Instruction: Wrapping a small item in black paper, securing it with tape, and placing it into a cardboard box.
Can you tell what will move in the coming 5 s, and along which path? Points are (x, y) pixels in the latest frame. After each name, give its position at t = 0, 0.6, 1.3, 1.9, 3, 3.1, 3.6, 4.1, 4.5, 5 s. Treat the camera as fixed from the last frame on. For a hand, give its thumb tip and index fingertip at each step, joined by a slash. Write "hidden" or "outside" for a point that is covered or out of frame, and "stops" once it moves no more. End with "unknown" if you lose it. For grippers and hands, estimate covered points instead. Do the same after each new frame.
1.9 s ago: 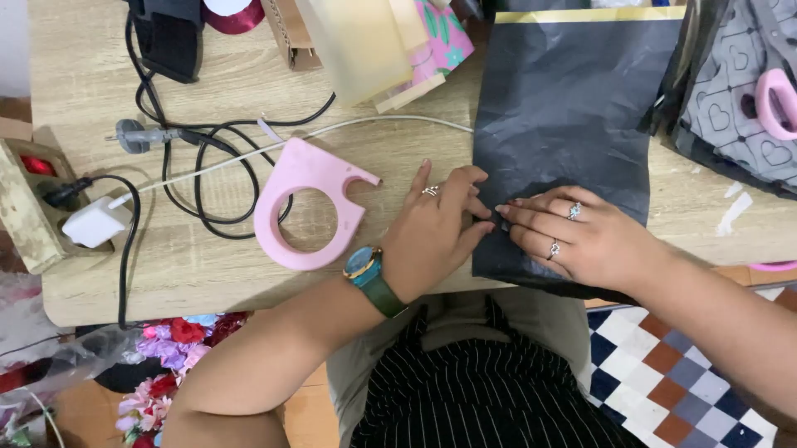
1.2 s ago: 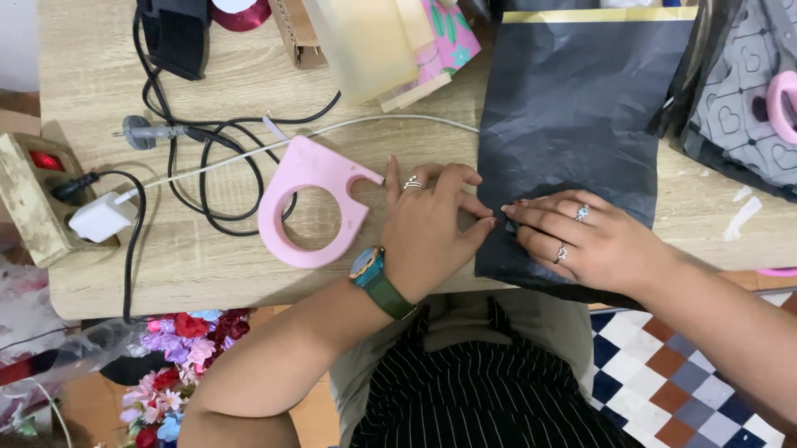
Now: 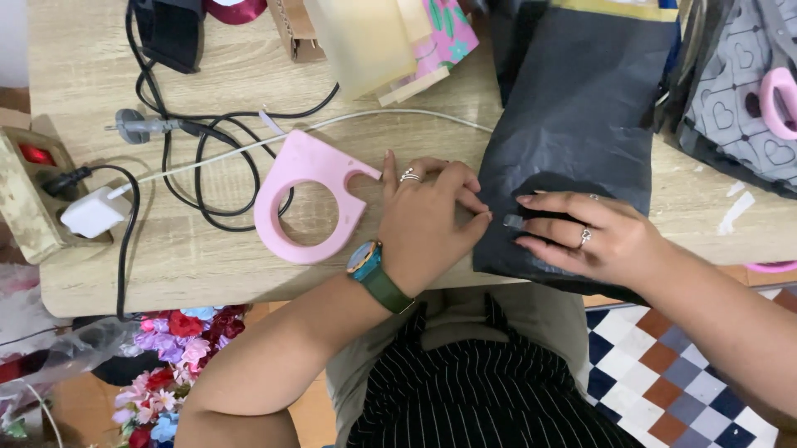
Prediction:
black paper sheet with gold edge: (575, 143) (567, 165) (566, 157) (570, 143) (567, 151) (573, 148) (569, 149) (572, 140) stops
left hand: (481, 214)/(473, 193) (480, 214)/(472, 195) (479, 216)/(472, 195) (477, 215)/(473, 196) (479, 229)/(480, 185) (480, 231)/(485, 189) (481, 230)/(485, 185) (481, 227)/(484, 184) (469, 239)/(488, 223) (477, 242)/(488, 211)
right hand: (522, 244)/(529, 227) (522, 244)/(508, 224) (520, 236)/(499, 217) (524, 238)/(501, 222) (508, 249)/(492, 220) (506, 248)/(496, 224) (512, 239)/(484, 216) (513, 245)/(497, 218) (532, 216)/(505, 190) (525, 225)/(519, 217)

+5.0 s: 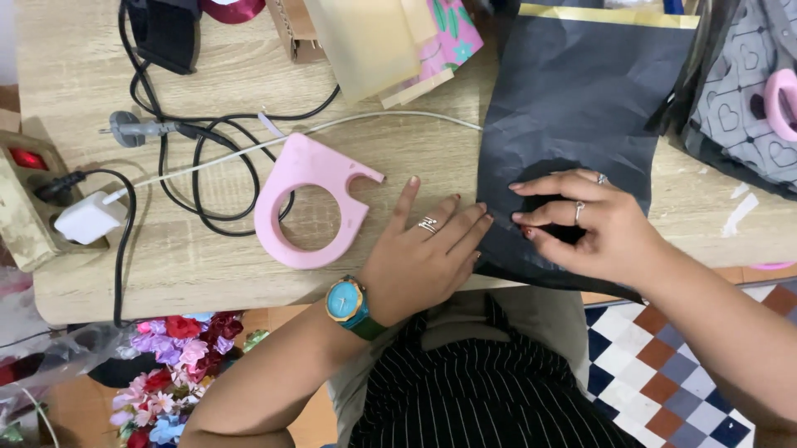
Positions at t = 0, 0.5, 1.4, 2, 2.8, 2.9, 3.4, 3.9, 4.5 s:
black paper sheet with gold edge: (575, 143) (578, 135) (578, 139) (579, 139) (586, 139) (583, 138) (587, 156) (582, 149) (572, 141)
pink tape dispenser: (311, 197) (311, 197) (311, 197) (311, 197) (311, 197) (311, 197) (311, 197) (311, 197) (322, 184)
left hand: (478, 249)/(489, 218) (475, 248)/(489, 215) (475, 248)/(493, 213) (475, 249)/(493, 210) (477, 253)/(496, 212) (477, 252)/(490, 210) (488, 240)/(501, 202) (500, 191)/(500, 128) (376, 263)/(356, 147)
right hand: (526, 232)/(520, 223) (512, 220)/(526, 186) (519, 222)/(521, 181) (511, 223)/(518, 179) (512, 221)/(519, 178) (511, 223)/(518, 180) (568, 167)/(559, 131) (552, 27)/outside (406, 237)/(381, 197)

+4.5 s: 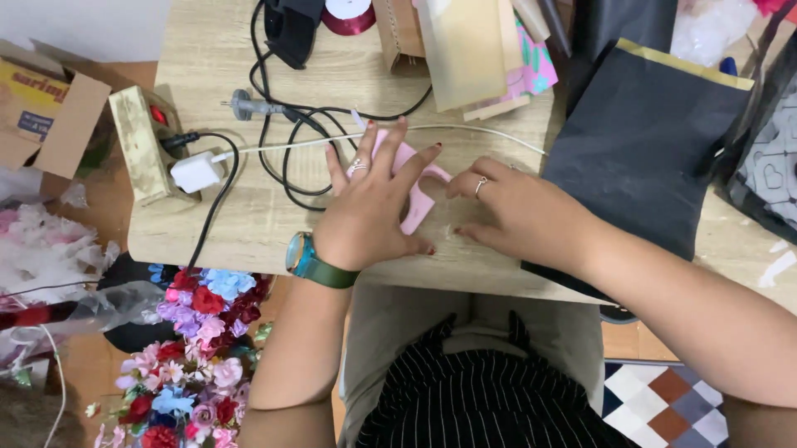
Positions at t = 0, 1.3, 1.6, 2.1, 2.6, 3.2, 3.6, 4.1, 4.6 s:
left hand: (432, 254)/(437, 150) (440, 234)/(445, 173) (455, 225)/(441, 182) (448, 225)/(438, 158) (426, 222)/(411, 164) (404, 253)/(394, 203) (413, 230)/(396, 218) (403, 231)/(399, 210) (424, 223)/(406, 205)
right hand: (465, 235)/(448, 197) (490, 182)/(480, 163) (478, 193)/(473, 183) (477, 188)/(476, 182) (475, 184)/(474, 177) (477, 192)/(474, 186) stops

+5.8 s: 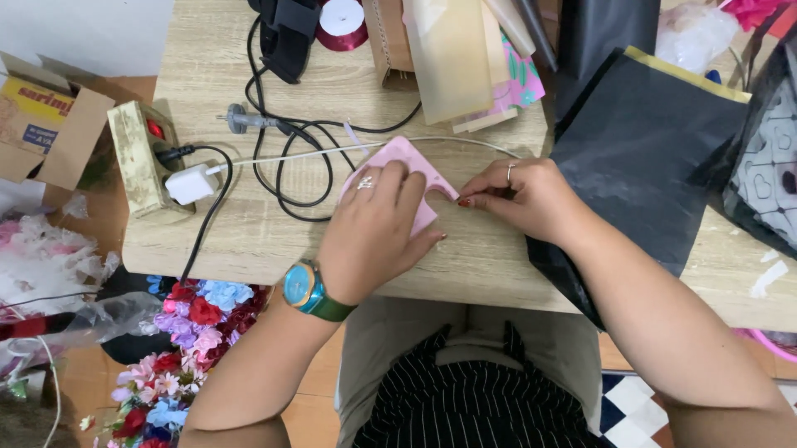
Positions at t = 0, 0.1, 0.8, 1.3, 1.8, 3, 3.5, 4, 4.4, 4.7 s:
black paper sheet with gold edge: (635, 168) (635, 168) (635, 168) (635, 168) (635, 168) (635, 168) (635, 168) (635, 168) (611, 228) (638, 192)
small piece of clear tape: hidden hidden hidden hidden hidden (497, 127) (502, 140) (513, 122) (593, 88) (585, 202)
left hand: (435, 234)/(417, 179) (462, 236)/(452, 167) (454, 219)/(450, 199) (451, 216)/(449, 201) (454, 216)/(453, 201) (502, 165)/(490, 141) (497, 152)/(492, 149) (561, 257)/(557, 206) (553, 287)/(563, 224) (557, 289)/(564, 229)
right hand: (460, 198)/(459, 193) (464, 201)/(461, 193) (466, 201)/(461, 199) (466, 198)/(467, 198) (467, 192)/(460, 196) (501, 140)/(503, 113) (503, 147)/(503, 129) (524, 122)/(529, 115) (605, 141)/(608, 99) (592, 270)/(593, 207)

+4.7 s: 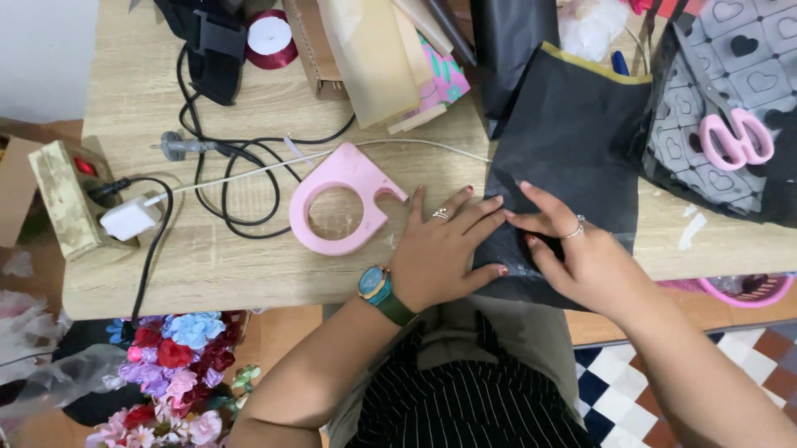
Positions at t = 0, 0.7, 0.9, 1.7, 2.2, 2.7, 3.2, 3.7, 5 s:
black paper sheet with gold edge: (570, 168) (562, 165) (543, 163) (527, 146) (527, 156) (527, 148) (528, 150) (524, 140) (524, 140)
small piece of clear tape: (519, 183) (507, 205) (526, 194) (496, 191) (485, 211) (484, 214) (478, 219) stops
left hand: (508, 269)/(506, 211) (508, 270)/(507, 208) (506, 268)/(500, 212) (511, 267)/(484, 208) (489, 249)/(477, 200) (475, 293)/(480, 233) stops
right hand: (536, 246)/(526, 186) (527, 252)/(512, 210) (531, 257)/(528, 197) (506, 192)/(510, 187) (494, 210)/(491, 204) (494, 209)/(491, 207) (484, 215)/(484, 213) stops

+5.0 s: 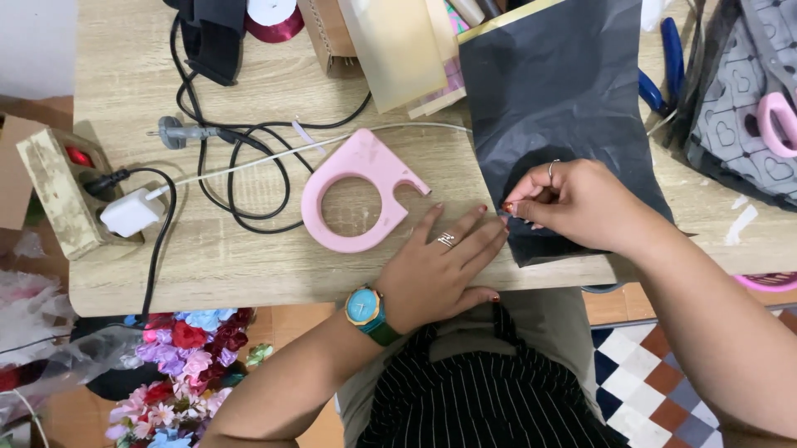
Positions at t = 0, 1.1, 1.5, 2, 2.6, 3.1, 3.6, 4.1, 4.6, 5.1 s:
black paper sheet with gold edge: (563, 124) (562, 125) (560, 127) (560, 123) (557, 124) (573, 124) (577, 136) (578, 120) (562, 123) (566, 121)
small piece of clear tape: (503, 217) (498, 219) (493, 218) (493, 202) (495, 217) hidden hidden hidden hidden hidden
left hand: (502, 296)/(508, 235) (503, 292)/(504, 234) (500, 292)/(507, 234) (493, 290)/(506, 233) (493, 292)/(507, 238) (514, 250)/(489, 212) (518, 208)/(497, 167) (511, 193)/(505, 162) (504, 188)/(489, 156) (483, 162)/(491, 156)
right hand: (515, 209)/(511, 206) (510, 215)/(521, 191) (506, 215)/(518, 194) (504, 203)/(522, 188) (507, 212)/(521, 198) (520, 183)/(528, 180) (529, 199)/(516, 199) (543, 195)/(544, 172) (530, 202)/(529, 181) (529, 202)/(532, 181)

